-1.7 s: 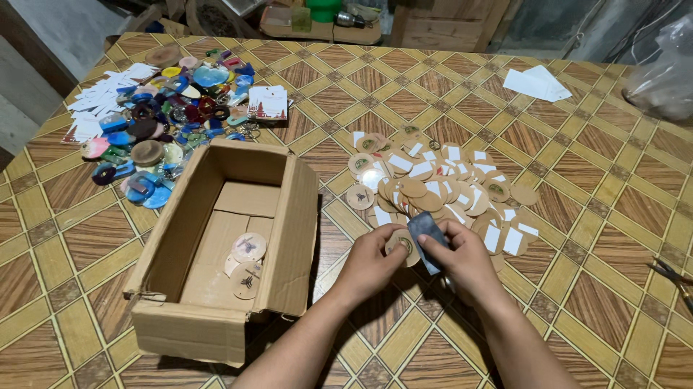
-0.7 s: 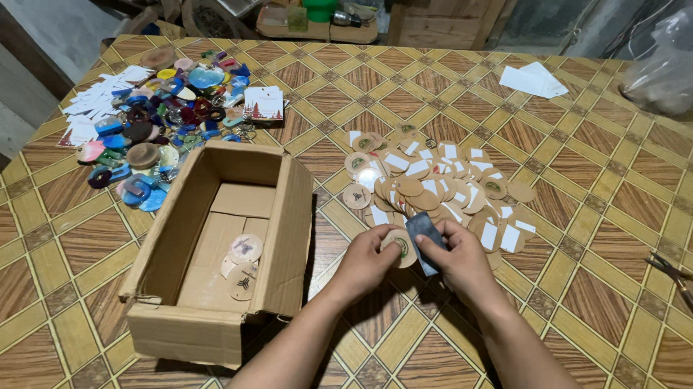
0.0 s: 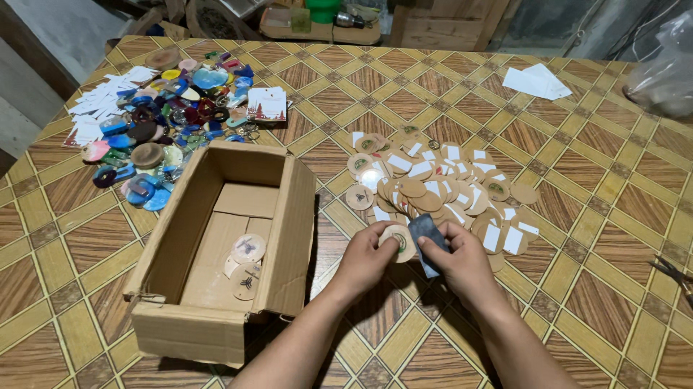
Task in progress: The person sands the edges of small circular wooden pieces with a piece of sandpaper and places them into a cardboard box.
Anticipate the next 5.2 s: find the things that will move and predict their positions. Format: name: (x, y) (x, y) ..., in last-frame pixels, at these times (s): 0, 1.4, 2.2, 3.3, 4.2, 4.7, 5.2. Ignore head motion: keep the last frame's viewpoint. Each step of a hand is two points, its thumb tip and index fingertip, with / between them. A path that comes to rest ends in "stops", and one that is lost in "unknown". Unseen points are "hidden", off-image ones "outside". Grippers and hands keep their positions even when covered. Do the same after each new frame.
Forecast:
gray-blue folded sandpaper: (429, 241) (439, 228) (424, 236) (421, 243) (413, 250) stops
wooden disc with green round print: (397, 243) (410, 227) (395, 231) (392, 236) stops
left hand: (397, 240)/(409, 225) (394, 219)/(403, 208) (389, 226)/(397, 226) (386, 231)/(393, 232) (384, 226)/(384, 241) (383, 228)/(382, 243) (383, 227)/(393, 235)
right hand: (419, 239)/(429, 246) (426, 222)/(429, 231) (417, 234)/(415, 238) (406, 232)/(410, 247) (406, 245)/(406, 255) (408, 245)/(407, 255) (403, 242)/(412, 263)

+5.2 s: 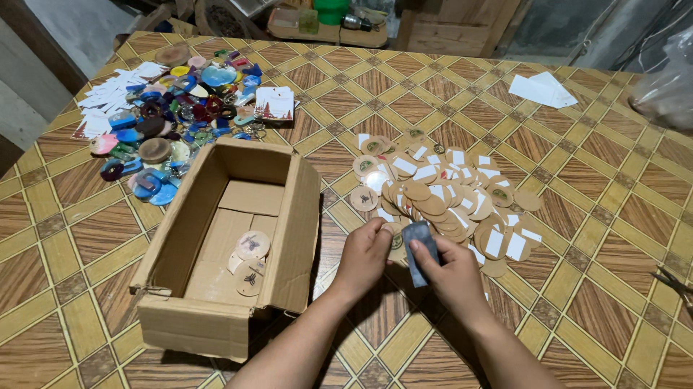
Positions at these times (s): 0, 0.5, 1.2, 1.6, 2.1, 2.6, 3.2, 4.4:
gray-blue folded sandpaper: (420, 252) (416, 254) (432, 242) (422, 250) (428, 253) (427, 253) (422, 259) (415, 270)
left hand: (387, 229)/(397, 237) (383, 228)/(391, 237) (387, 228)/(394, 238) (397, 234)/(398, 241) (384, 219)/(382, 241) (395, 229)/(387, 249) (392, 230)/(396, 250) (394, 231)/(382, 252)
right hand: (407, 244)/(415, 266) (405, 247)/(415, 269) (421, 231)/(424, 250) (412, 242)/(412, 251) (425, 244)/(420, 252) (423, 242)/(426, 262) (414, 247)/(418, 269) (409, 260)/(409, 275)

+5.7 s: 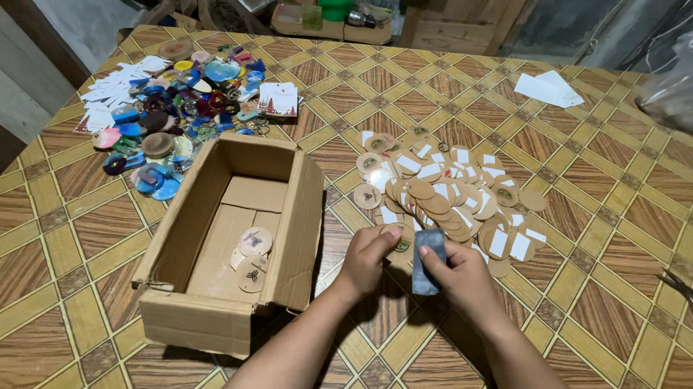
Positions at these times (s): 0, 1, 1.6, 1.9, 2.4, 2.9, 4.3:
gray-blue folded sandpaper: (429, 260) (439, 248) (423, 260) (428, 256) (423, 258) (420, 260) (450, 240)
wooden disc with green round print: (401, 243) (410, 248) (400, 236) (401, 247) (398, 244) (397, 242) (422, 222)
left hand: (396, 235)/(396, 252) (413, 235)/(400, 254) (397, 232)/(388, 247) (392, 237)/(404, 246) (388, 234)/(399, 246) (387, 234)/(397, 245) (406, 225)/(417, 232)
right hand: (419, 250)/(423, 270) (426, 238)/(429, 249) (416, 248)/(413, 260) (422, 243)/(421, 262) (418, 247)/(417, 263) (413, 251)/(410, 261) (433, 232)/(437, 228)

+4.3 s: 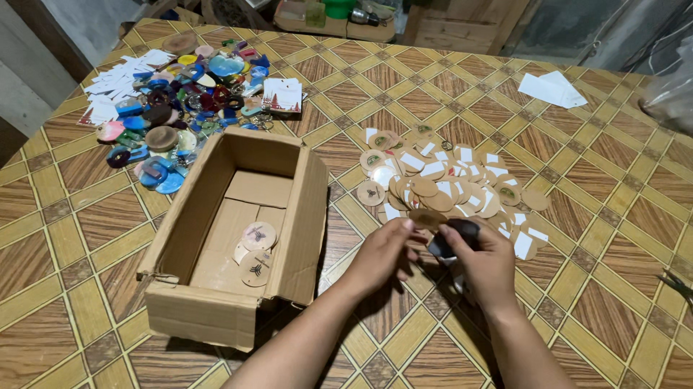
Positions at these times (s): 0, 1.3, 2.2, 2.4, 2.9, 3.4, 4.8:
gray-blue folded sandpaper: (455, 238) (437, 247) (459, 229) (472, 223) (473, 220) (469, 220) (440, 233)
wooden disc with green round print: (427, 219) (414, 226) (357, 162) (263, 171) (267, 213) (270, 244) (270, 244)
wooden disc with dark motif: (370, 193) (370, 193) (370, 193) (370, 193) (370, 193) hidden (408, 238)
left hand: (412, 222)/(422, 230) (408, 222)/(406, 209) (352, 155)/(347, 129) (260, 161)/(256, 149) (270, 235)/(263, 230) (382, 182)/(374, 174) (416, 249)/(406, 222)
right hand: (438, 230)/(442, 226) (430, 228)/(431, 236) (456, 211)/(456, 221) (472, 204)/(471, 214) (474, 202)/(473, 211) (470, 202)/(469, 211) (431, 228)/(429, 227)

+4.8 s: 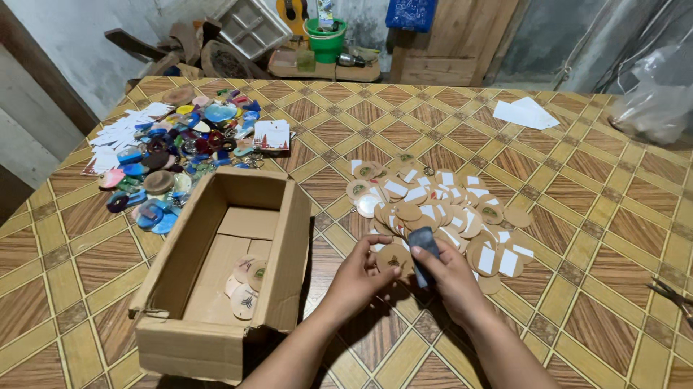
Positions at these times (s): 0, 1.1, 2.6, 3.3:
gray-blue folded sandpaper: (423, 254) (414, 269) (421, 260) (408, 275)
left hand: (400, 271)/(390, 245) (388, 251)/(392, 247) stops
right hand: (413, 249)/(413, 249) (403, 264)/(401, 272) (412, 255)/(411, 265) (398, 272)/(394, 276)

